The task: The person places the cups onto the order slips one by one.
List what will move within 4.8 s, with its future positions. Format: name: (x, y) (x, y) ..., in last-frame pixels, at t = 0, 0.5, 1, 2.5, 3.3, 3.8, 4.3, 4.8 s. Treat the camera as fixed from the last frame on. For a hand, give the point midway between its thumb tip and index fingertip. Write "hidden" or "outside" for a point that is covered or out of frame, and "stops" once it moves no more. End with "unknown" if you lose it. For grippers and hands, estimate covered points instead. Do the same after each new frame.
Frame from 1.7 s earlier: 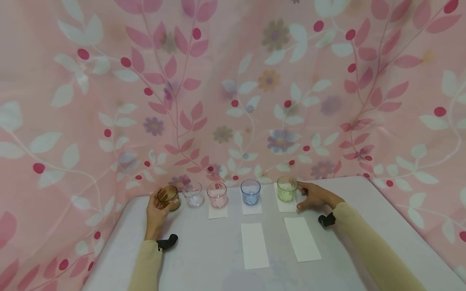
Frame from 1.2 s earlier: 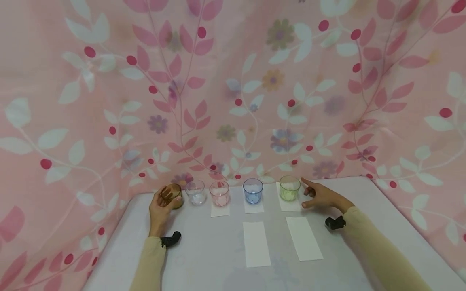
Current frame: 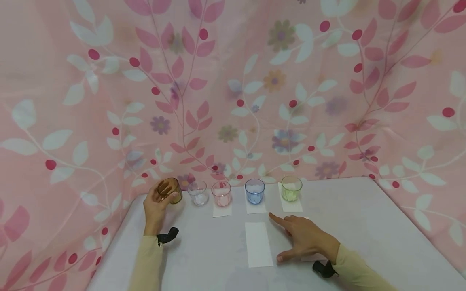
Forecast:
amber glass cup: (170, 191) (174, 177) (193, 178) (237, 206) (255, 226) (255, 230) stops
left hand: (167, 187) (170, 176) (190, 177) (237, 205) (256, 225) (256, 229) stops
right hand: (272, 237) (266, 241) (265, 243) (264, 245) (266, 246) stops

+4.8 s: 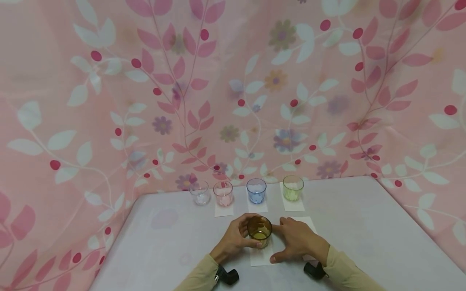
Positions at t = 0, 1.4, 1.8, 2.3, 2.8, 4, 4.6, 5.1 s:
clear glass cup: (200, 193) (200, 193) (200, 193) (200, 193) (200, 193) (200, 193) (195, 185) (202, 178)
left hand: (260, 231) (220, 195) (188, 188) (179, 186) (181, 189) (196, 190) (188, 183) (192, 177)
right hand: (269, 247) (269, 247) (269, 247) (268, 247) (268, 246) (272, 238) (306, 228) (312, 235)

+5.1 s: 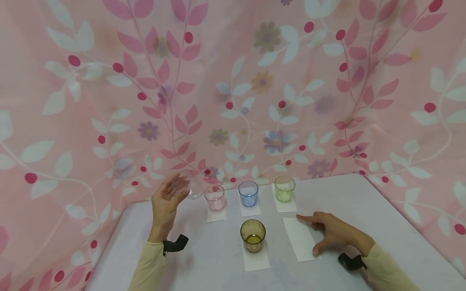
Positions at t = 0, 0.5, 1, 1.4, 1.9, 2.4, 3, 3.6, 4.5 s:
clear glass cup: (190, 184) (205, 189) (223, 200) (240, 208) (267, 222) (288, 228) (300, 228) (303, 232) (305, 234)
left hand: (182, 183) (197, 188) (219, 198) (236, 207) (265, 221) (286, 225) (299, 226) (304, 228) (304, 229)
right hand: (305, 235) (304, 238) (304, 237) (304, 237) (305, 238) (304, 238) (307, 246) stops

